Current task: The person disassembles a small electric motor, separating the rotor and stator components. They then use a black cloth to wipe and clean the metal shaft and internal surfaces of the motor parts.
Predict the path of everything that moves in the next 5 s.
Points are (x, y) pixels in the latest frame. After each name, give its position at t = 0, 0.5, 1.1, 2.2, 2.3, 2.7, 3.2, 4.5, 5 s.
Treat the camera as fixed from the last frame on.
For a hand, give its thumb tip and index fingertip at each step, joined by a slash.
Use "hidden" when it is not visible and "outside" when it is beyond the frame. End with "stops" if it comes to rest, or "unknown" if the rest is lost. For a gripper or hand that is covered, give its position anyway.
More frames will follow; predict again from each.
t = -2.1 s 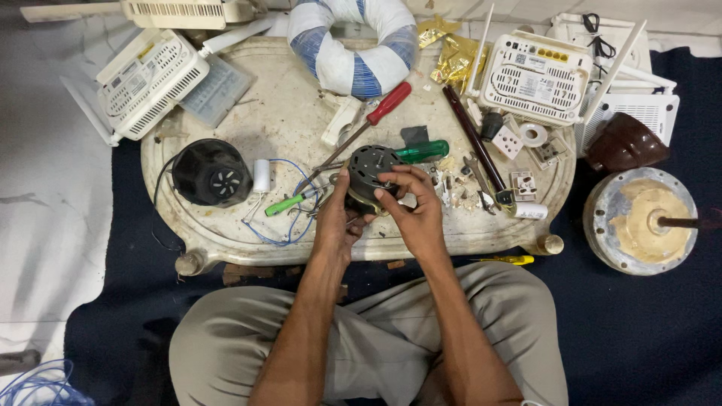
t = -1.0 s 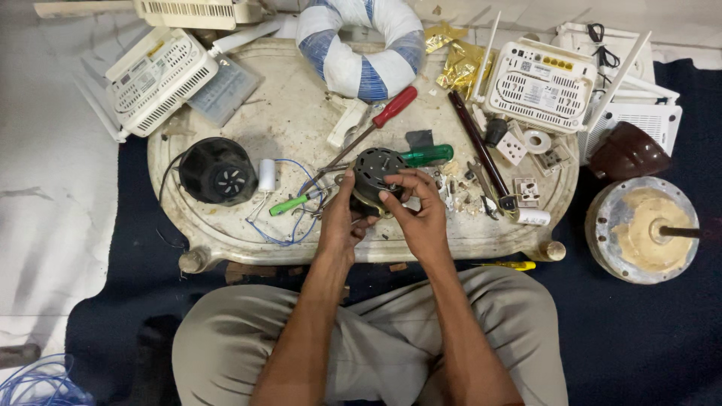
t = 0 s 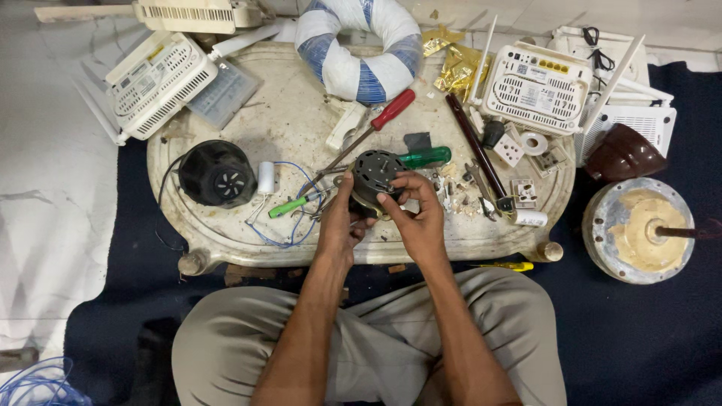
right hand: (381, 199)/(392, 184) (381, 198)/(389, 182) (381, 199)/(390, 181) (383, 197)/(391, 175) (383, 196)/(396, 180) (382, 195)/(394, 179) (382, 196)/(389, 179) (382, 193)/(390, 169) (382, 193)/(393, 173)

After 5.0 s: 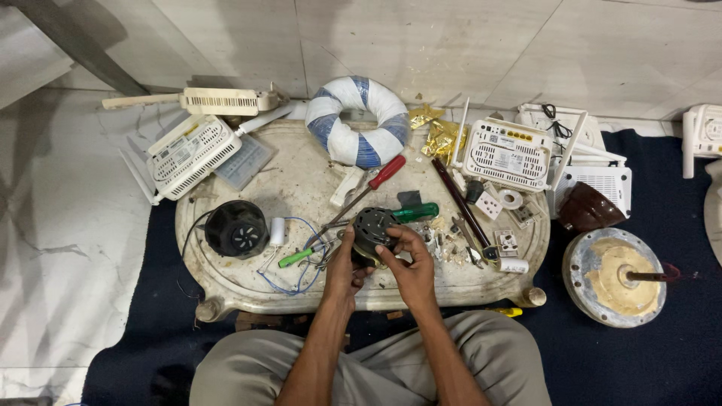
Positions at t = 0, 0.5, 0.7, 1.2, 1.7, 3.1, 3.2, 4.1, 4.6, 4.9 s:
right hand: (378, 251)/(387, 233) (377, 249)/(383, 234) (377, 251)/(385, 229) (376, 249)/(385, 232) (375, 249)/(382, 232) (375, 250)/(386, 228) (375, 250)/(386, 236) (382, 239)/(383, 229) (381, 241)/(384, 227) (386, 238)/(381, 226)

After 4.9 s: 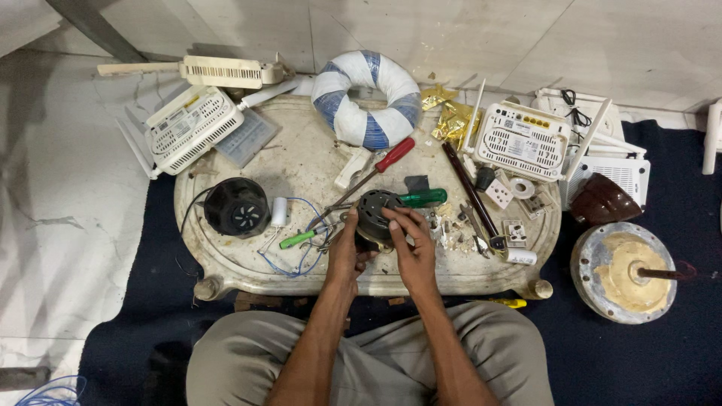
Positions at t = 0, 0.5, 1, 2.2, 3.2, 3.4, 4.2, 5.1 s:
motor stator with copper windings and metal flange: (373, 236) (374, 237) (374, 238) (377, 236) (389, 231) (389, 231) (387, 231) (392, 220)
black vented motor end cover: (379, 211) (379, 212) (380, 213) (380, 214) (398, 217) (396, 216) (392, 217) (406, 217)
left hand: (352, 210)/(369, 225) (352, 211)/(369, 226) (351, 211)/(369, 224) (354, 211)/(371, 227) (374, 207)/(363, 225) (371, 205)/(358, 226) (367, 207)/(362, 236) (355, 216)/(371, 225)
right hand: (392, 226)/(387, 212) (390, 222)/(385, 205) (392, 225)/(386, 215) (403, 223)/(402, 210) (368, 268)/(372, 257) (361, 277)/(365, 262) (354, 277)/(361, 268) (390, 240)/(423, 215)

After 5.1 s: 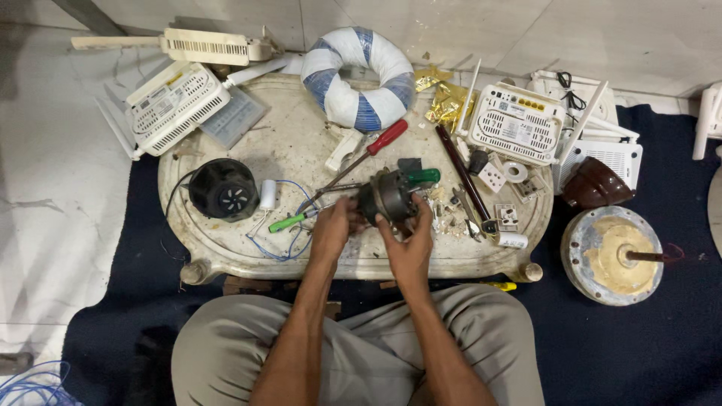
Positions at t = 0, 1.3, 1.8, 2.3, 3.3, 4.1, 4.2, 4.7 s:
left hand: (344, 193)/(360, 203) (326, 208)/(327, 205) (333, 217)/(339, 216) (330, 199)/(326, 191) (332, 216)/(330, 209) (355, 191)/(365, 203) (360, 199)/(365, 206) (362, 213)/(368, 207)

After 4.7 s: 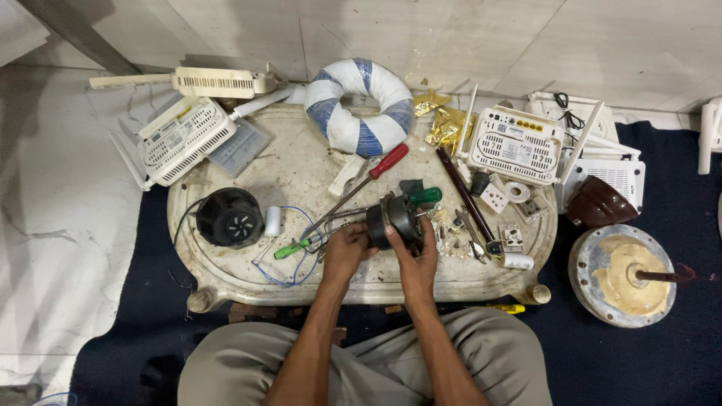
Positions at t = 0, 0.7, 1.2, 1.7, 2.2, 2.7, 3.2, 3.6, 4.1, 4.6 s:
black motor end cover with bearing: (377, 226) (386, 233) (382, 235) (385, 239) (384, 240) (387, 242) (388, 248) (387, 243) (391, 244) (395, 237)
motor stator with copper windings and metal flange: (390, 222) (404, 233) (406, 237) (408, 241) (408, 242) (411, 244) (411, 248) (418, 246) stops
black vented motor end cover: (404, 220) (417, 230) (416, 233) (419, 238) hidden hidden hidden hidden hidden hidden
left hand: (366, 237)/(372, 230) (366, 229)/(371, 231) (408, 252)/(381, 219) (411, 264)/(378, 224) (410, 263)/(378, 221) (409, 267)/(378, 222) (407, 275)/(381, 220) (401, 275)/(384, 205) (409, 278)/(379, 205) (414, 269)/(383, 227)
right hand: (390, 231)/(416, 213) (419, 237)/(422, 225) (427, 245)/(401, 235) (429, 235)/(405, 229) (428, 233)/(406, 224) (429, 234)/(406, 226) (430, 239)/(405, 226) (441, 237)/(407, 221) (444, 240)/(408, 221) (445, 242)/(403, 225)

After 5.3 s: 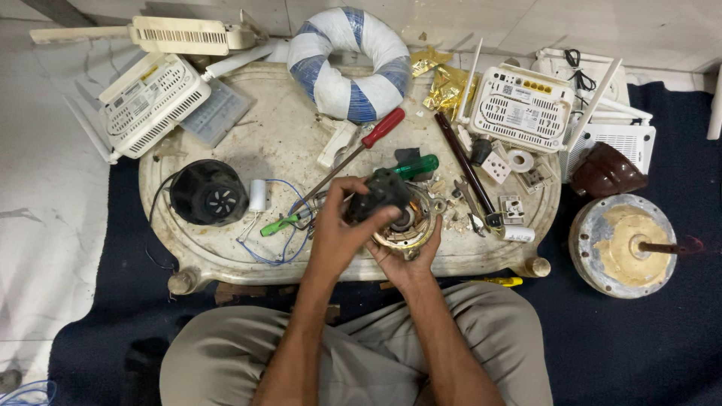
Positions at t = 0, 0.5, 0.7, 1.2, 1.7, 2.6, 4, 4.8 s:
black motor end cover with bearing: (378, 198) (352, 193) (348, 193) (347, 193) (336, 191) (299, 180) (295, 185) (295, 185)
motor stator with copper windings and metal flange: (407, 219) (401, 216) (399, 217) (398, 217) (394, 214) (392, 214) (380, 211) (372, 212)
left hand: (393, 216)/(366, 192) (319, 177)/(348, 175) (314, 176)/(351, 176) (320, 177)/(343, 176) (308, 181)/(341, 180) (288, 189)/(311, 188) (396, 236)/(368, 188) (391, 232)/(359, 193)
right hand: (442, 212)/(393, 200) (440, 213)/(393, 201) (440, 214)/(391, 200) (440, 214)/(390, 200) (435, 206)/(385, 197) (430, 205)/(383, 197) (416, 207)/(399, 198) (432, 196)/(394, 196)

